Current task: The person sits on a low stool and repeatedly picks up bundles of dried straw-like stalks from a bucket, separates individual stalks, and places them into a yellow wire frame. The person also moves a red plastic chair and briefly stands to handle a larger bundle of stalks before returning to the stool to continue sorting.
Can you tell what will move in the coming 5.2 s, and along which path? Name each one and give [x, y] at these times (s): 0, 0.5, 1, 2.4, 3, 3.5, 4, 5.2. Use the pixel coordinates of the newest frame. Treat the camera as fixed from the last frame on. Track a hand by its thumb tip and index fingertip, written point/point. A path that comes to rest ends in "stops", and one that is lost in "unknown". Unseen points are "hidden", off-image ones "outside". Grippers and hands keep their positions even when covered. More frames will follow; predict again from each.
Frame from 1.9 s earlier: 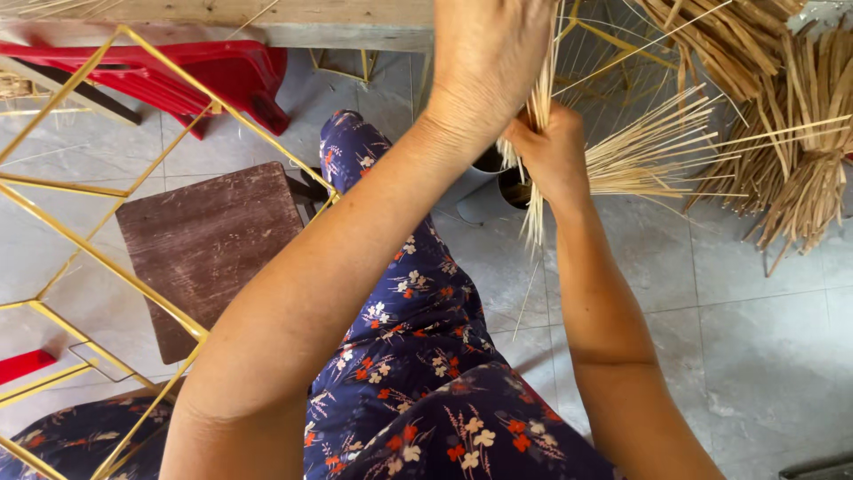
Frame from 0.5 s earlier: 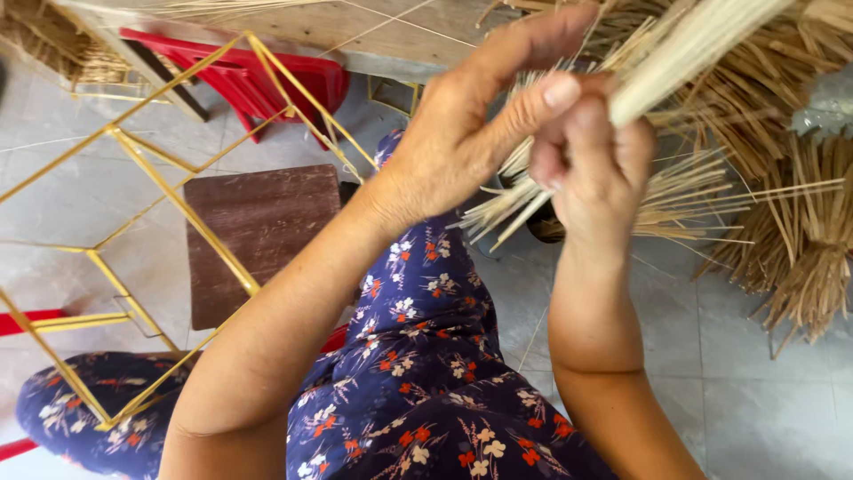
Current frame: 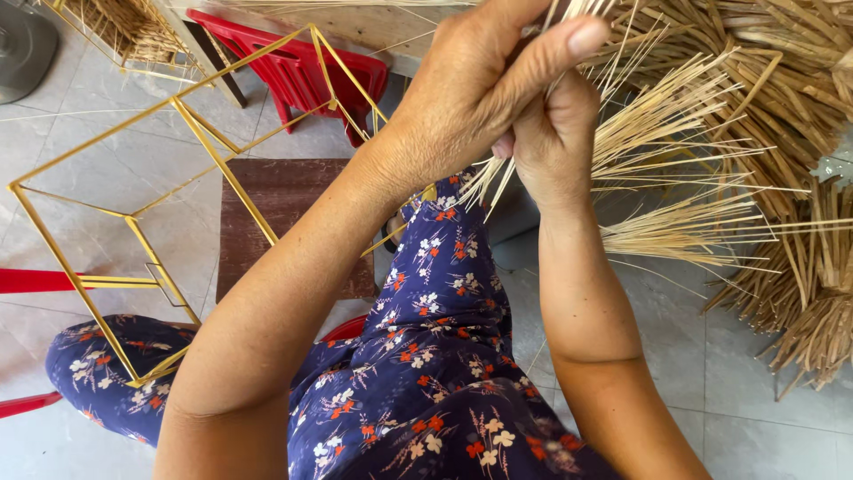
bundle of pale thin stalks: [576, 20] [596, 44] [619, 45] [369, 121] [379, 145] [318, 181] [276, 185] [260, 198]
left hand: [569, 50]/[566, 40] [599, 92]/[596, 38] [620, 89]/[628, 34] [309, 27]/[344, 23] [356, 130]/[385, 109] [323, 184]/[345, 169] [284, 197]/[309, 175] [267, 205]/[269, 169]
right hand: [525, 85]/[505, 110] [508, 123]/[505, 129] [507, 108]/[521, 85] [470, 263]/[459, 279] [457, 283]/[447, 301] [408, 232]/[398, 216] outside [113, 46]/[115, 32]

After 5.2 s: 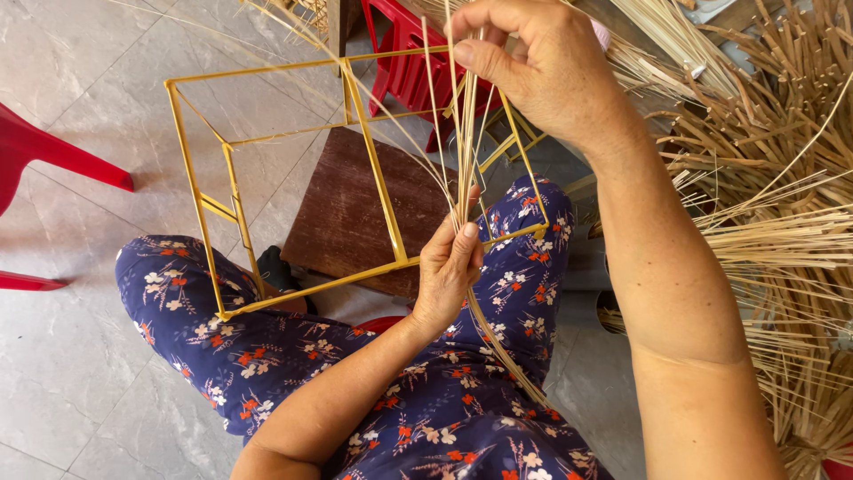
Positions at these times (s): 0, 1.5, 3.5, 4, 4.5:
bundle of pale thin stalks: [461, 213] [429, 204] [449, 197] [436, 197] [556, 217]
few loose pale stalks: hidden hidden [574, 162] [603, 189] [633, 216]
left hand: [473, 226]/[476, 189] [436, 215]/[444, 186] [452, 217]/[458, 185] [439, 211]/[452, 184] [601, 243]/[600, 201]
right hand: [467, 50]/[469, 38] [438, 120]/[429, 110] [493, 25]/[482, 43] unknown

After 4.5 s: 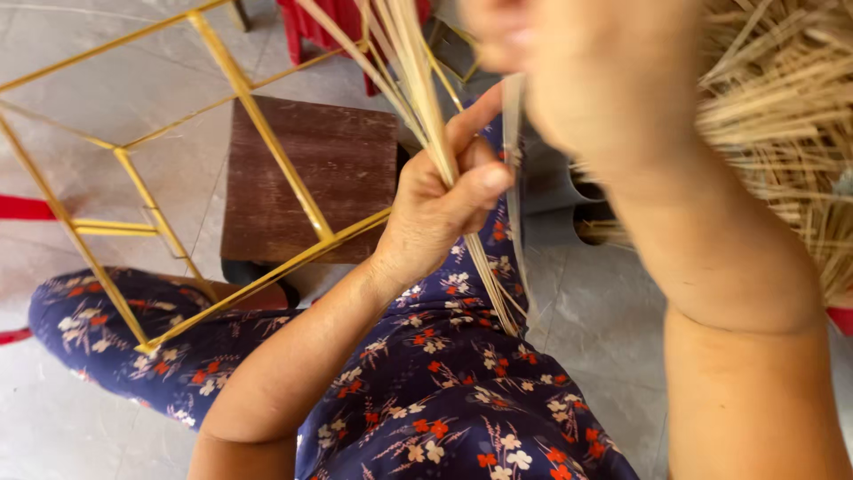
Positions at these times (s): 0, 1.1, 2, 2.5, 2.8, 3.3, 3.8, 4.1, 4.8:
bundle of pale thin stalks: [440, 153] [430, 141] [361, 124] [407, 128] [418, 89] [680, 187] [803, 52] outside [481, 71]
few loose pale stalks: [513, 133] [829, 274] [787, 268] [727, 216] hidden hidden hidden hidden hidden
left hand: [495, 174]/[494, 117] [391, 91]/[433, 73] [316, 57]/[368, 41] [376, 98]/[415, 74] [437, 77]/[478, 68] outside/[836, 90] unknown
right hand: outside/[498, 9] [768, 245]/[766, 231] [702, 215]/[700, 209] [599, 222]/[605, 218] [621, 231]/[609, 231] [606, 217]/[573, 223] [573, 188]/[560, 192] [550, 179]/[559, 160] [555, 257]/[538, 278]

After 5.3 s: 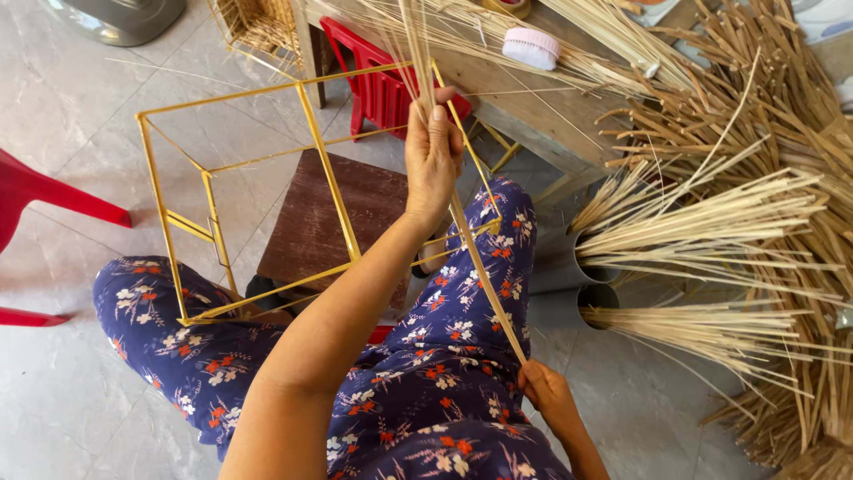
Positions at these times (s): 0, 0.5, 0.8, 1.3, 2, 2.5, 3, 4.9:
bundle of pale thin stalks: [437, 140] [501, 223] [497, 229] [495, 223] [587, 232] [614, 218] [546, 176] [431, 97]
single pale stalk: hidden hidden hidden hidden [659, 225] [606, 214] [532, 173] [503, 177]
left hand: [437, 107]/[451, 90] [505, 230]/[519, 218] [501, 238]/[517, 223] [481, 229]/[496, 240] [596, 252]/[599, 227] [629, 104]/[631, 144] [570, 165]/[575, 159] outside
right hand: [529, 365]/[521, 387] [520, 354]/[510, 377] [527, 346]/[505, 346] [647, 290]/[635, 279] [642, 230]/[644, 223] [599, 245]/[596, 238] [554, 216]/[560, 202] [603, 198]/[594, 189]

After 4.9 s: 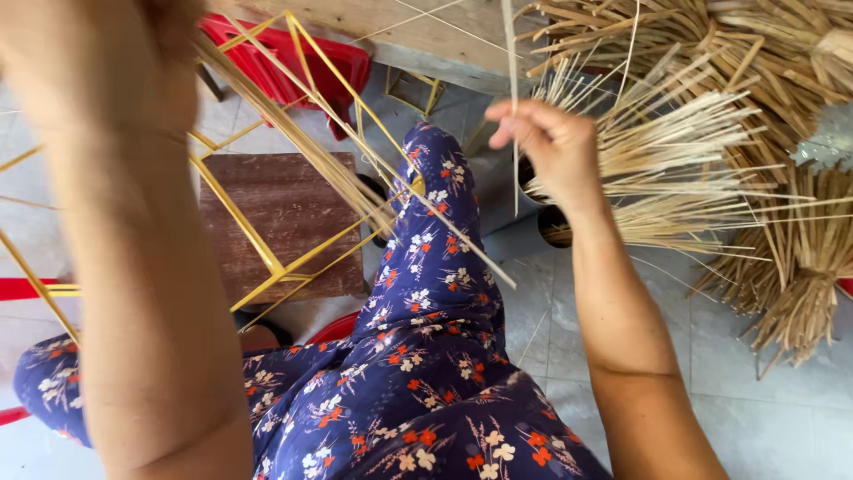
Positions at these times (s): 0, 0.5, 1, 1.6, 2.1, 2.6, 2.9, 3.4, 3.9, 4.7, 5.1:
bundle of pale thin stalks: [233, 77] [294, 90] [246, 87] [252, 28] [494, 4] [484, 13] [498, 51] [475, 38] [473, 22] stops
yellow wire frame: [213, 207] [213, 207] [213, 207] [213, 207] [213, 207] [213, 207] [213, 207] [213, 207] [213, 207] [180, 167] [177, 153]
dark brown wooden stool: [280, 227] [280, 227] [280, 227] [280, 227] [280, 227] [280, 227] [280, 227] [280, 227] [280, 227] [252, 196] [225, 166]
single pale stalk: [512, 80] [343, 95] hidden hidden hidden hidden hidden hidden hidden hidden hidden
left hand: outside [299, 61]/[340, 65] [248, 71]/[289, 80] [248, 18]/[286, 32] outside [359, 56]/[352, 29] [289, 107]/[283, 79] outside [24, 333]/[36, 334] [313, 242]/[321, 240] [304, 227]/[309, 222]
right hand: [504, 121]/[492, 114] [354, 134]/[346, 133] [354, 187]/[332, 185] [427, 188]/[415, 203] [523, 90]/[515, 99] [524, 104]/[525, 91] [526, 129]/[537, 105] [506, 124]/[514, 102] [408, 135]/[398, 125] [370, 129]/[363, 110] [346, 115]/[335, 95]

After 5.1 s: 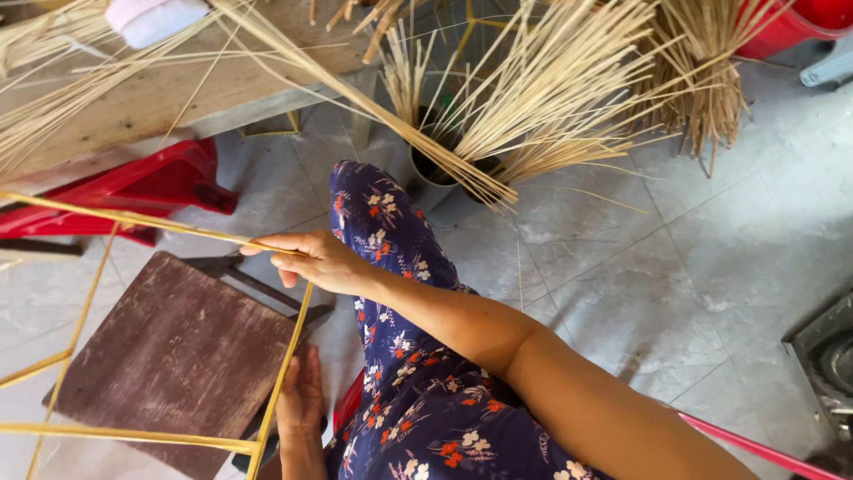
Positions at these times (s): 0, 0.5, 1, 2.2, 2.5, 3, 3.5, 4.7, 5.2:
yellow wire frame: [120, 373] [103, 374] [158, 325] [55, 292] [58, 287] [125, 363] [44, 356] [183, 399] [144, 396]
dark brown wooden stool: [180, 360] [180, 346] [206, 327] [212, 323] [203, 348] [218, 351] stops
left hand: [294, 355]/[294, 343] [264, 405]/[265, 386] [214, 357]/[234, 355] [93, 393]/[95, 403] [26, 466]/[12, 468] outside outside/[96, 470] outside [204, 361]/[220, 355]
right hand: [269, 262]/[244, 250] [298, 248]/[279, 231] [249, 257]/[243, 249] [215, 181]/[203, 156] [218, 193]/[206, 164] [175, 247]/[156, 220] [195, 226]/[176, 206] outside unknown

